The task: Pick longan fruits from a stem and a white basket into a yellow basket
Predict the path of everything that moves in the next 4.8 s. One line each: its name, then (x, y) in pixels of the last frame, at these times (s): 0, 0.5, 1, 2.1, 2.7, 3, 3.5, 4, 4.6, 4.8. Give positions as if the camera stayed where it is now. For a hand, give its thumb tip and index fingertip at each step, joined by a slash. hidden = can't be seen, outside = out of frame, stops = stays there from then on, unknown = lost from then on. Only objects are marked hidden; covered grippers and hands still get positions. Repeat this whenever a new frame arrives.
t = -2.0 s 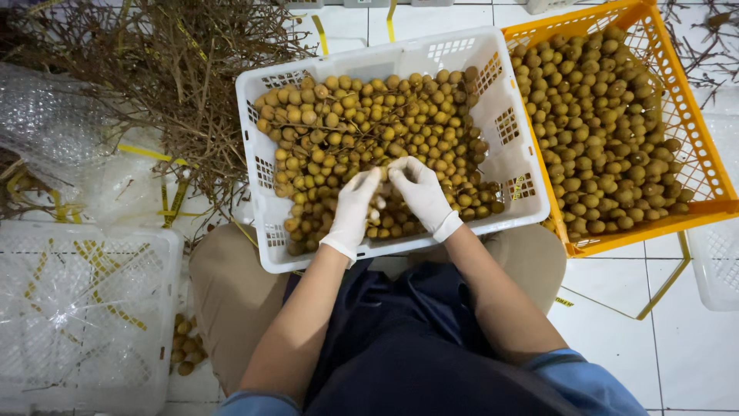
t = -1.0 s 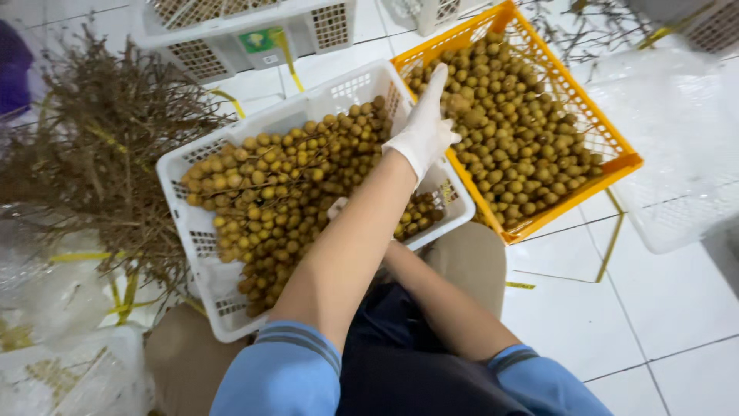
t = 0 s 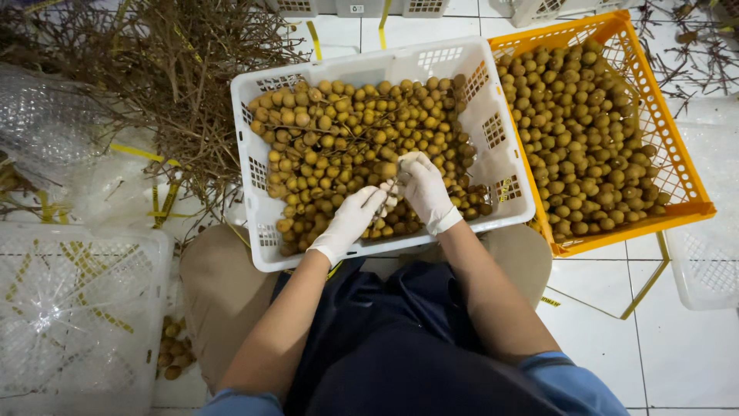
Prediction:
thin longan stem: (389, 192) (373, 188) (370, 188) (353, 192) (362, 188) (371, 197) (358, 185) hidden hidden hidden
few longan fruits: (389, 170) (382, 169) (385, 169) (378, 184) (383, 186) (424, 154) (619, 121) hidden hidden hidden
left hand: (389, 196)/(389, 195) (374, 192)/(381, 194) (369, 183)/(376, 187) (354, 183)/(355, 171) (367, 196)/(365, 184) (370, 198)/(369, 190) (352, 183)/(357, 174) (238, 153)/(234, 132) (380, 175)/(381, 159) (381, 173)/(388, 160)
right hand: (403, 162)/(404, 158) (385, 176)/(376, 150) (377, 174)/(384, 163) (372, 187)/(386, 175) (364, 191)/(367, 182) (408, 153)/(419, 149) (591, 123)/(619, 105) (391, 220)/(407, 189) (402, 187)/(396, 172) (402, 185)/(389, 172)

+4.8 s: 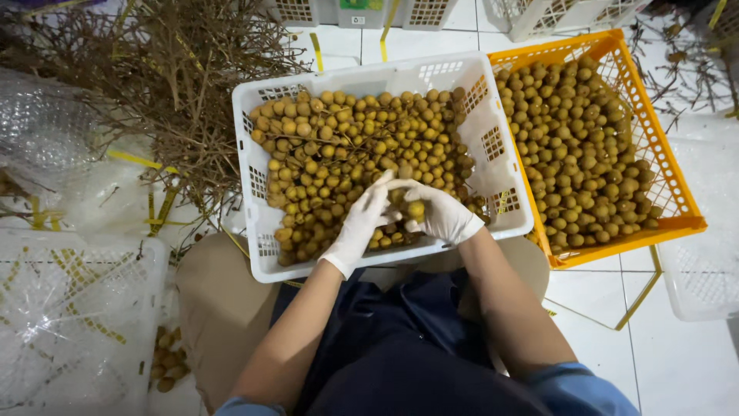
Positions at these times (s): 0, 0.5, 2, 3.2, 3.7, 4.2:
left hand: (382, 186)/(389, 173) (387, 190)/(390, 179) (399, 208)/(389, 197) (351, 215)/(346, 202) (349, 226)/(341, 202) (355, 201)/(349, 204)
right hand: (404, 198)/(390, 184) (410, 209)/(385, 178) (397, 201)/(393, 183) (434, 178)/(449, 172) (346, 241)/(358, 200) (358, 221)/(364, 189)

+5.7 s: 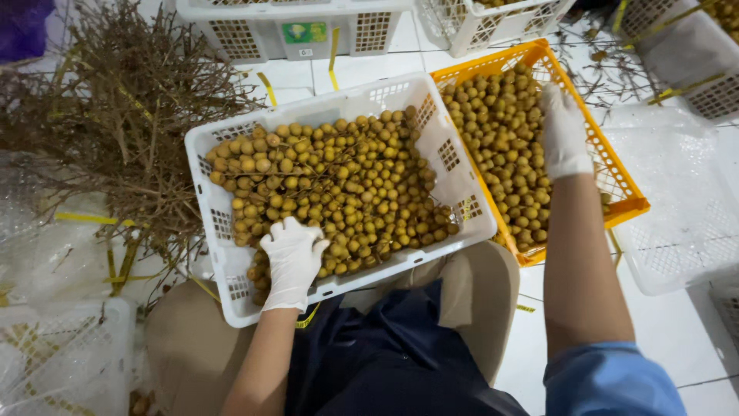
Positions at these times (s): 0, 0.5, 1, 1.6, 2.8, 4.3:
few longan fruits: hidden hidden (347, 218) (584, 102) hidden hidden
handful of longans: hidden hidden hidden hidden (359, 204) (366, 226)
left hand: (326, 242)/(316, 240) (327, 227)/(324, 229) (337, 239)/(330, 244) (252, 207)/(252, 217) (332, 233)/(317, 232) (343, 220)/(343, 193)
right hand: (543, 84)/(540, 92) (349, 205)/(337, 220) (340, 220)/(340, 208) (564, 112)/(584, 81) (341, 224)/(361, 199) (358, 192)/(345, 205)

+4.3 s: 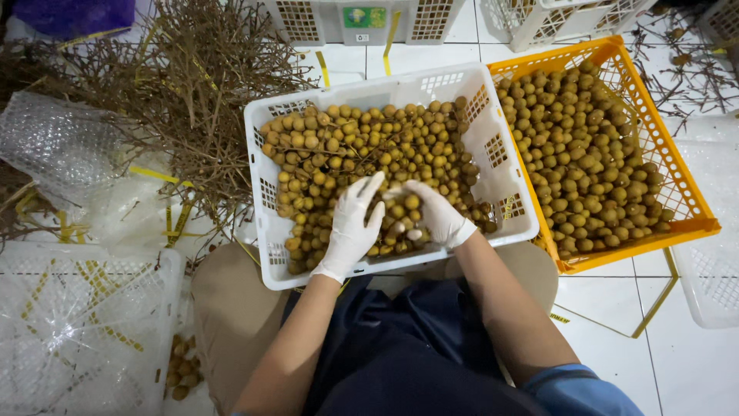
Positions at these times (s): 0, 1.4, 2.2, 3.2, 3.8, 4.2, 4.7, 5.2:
handful of longans: (403, 213) (625, 133) hidden hidden hidden hidden hidden hidden
handful of longans: hidden hidden (386, 206) (401, 193) (597, 142) hidden hidden hidden
short longan twig: hidden (356, 192) (324, 195) (331, 193) (337, 195) (313, 179) (280, 135) hidden
left hand: (381, 204)/(385, 177) (353, 197)/(359, 187) (322, 200)/(322, 199) (326, 196)/(330, 194) (328, 200)/(333, 196) (307, 182)/(308, 169) (276, 139)/(282, 132) (355, 220)/(353, 218)
right hand: (400, 178)/(385, 190) (609, 100)/(647, 93) (372, 240)/(383, 192) (406, 156)/(383, 174) (621, 118)/(630, 122) (489, 166)/(482, 160) (393, 234)/(393, 202) (368, 216)/(374, 207)

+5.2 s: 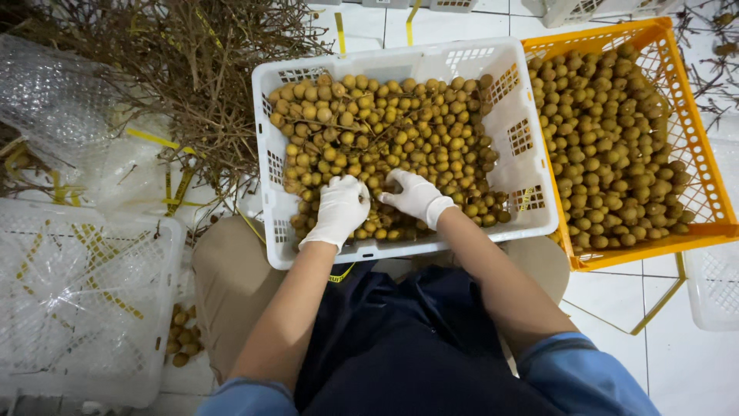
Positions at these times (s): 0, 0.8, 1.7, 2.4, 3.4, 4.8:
handful of longans: hidden hidden hidden hidden (403, 207) (615, 128)
left hand: (366, 200)/(364, 198) (370, 186)/(366, 186) (388, 188)/(386, 194) (304, 147)/(314, 142) (382, 210)/(380, 200) (387, 194)/(382, 192)
right hand: (379, 197)/(386, 188) (389, 204)/(390, 193) (392, 185)/(391, 172) (517, 148)/(523, 125) (394, 228)/(400, 195) (660, 92)/(637, 80)

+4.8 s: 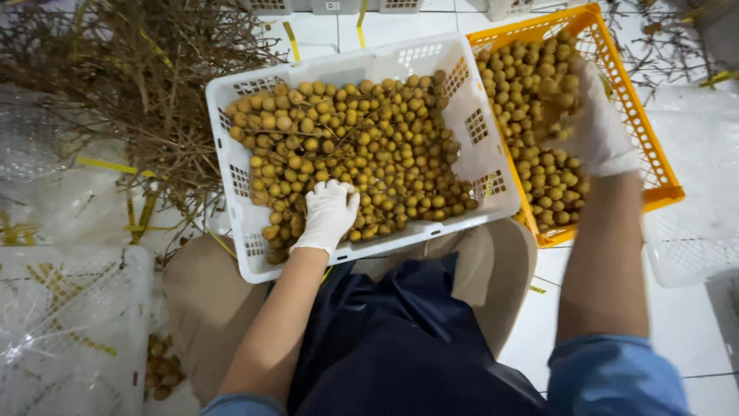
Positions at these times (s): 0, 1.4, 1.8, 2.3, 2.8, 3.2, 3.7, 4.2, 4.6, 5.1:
small longan sprig: hidden hidden hidden hidden hidden hidden hidden (389, 202) (378, 179) (366, 194)
left hand: (357, 196)/(352, 194) (328, 197)/(313, 192) (329, 196)/(315, 190) (333, 196)/(314, 190) (334, 213)/(315, 194) (335, 200)/(325, 186) (362, 202)/(362, 191) (357, 199)/(358, 189) (378, 197)/(371, 193) (377, 201)/(373, 201)
right hand: (588, 72)/(571, 64) (388, 103)/(403, 84) (385, 118)/(399, 99) (383, 155)/(394, 138) (379, 213)/(372, 201) (407, 147)/(385, 148) (395, 174)/(386, 159) (384, 220)/(383, 205) (374, 174)/(375, 165) (365, 189)/(359, 185)

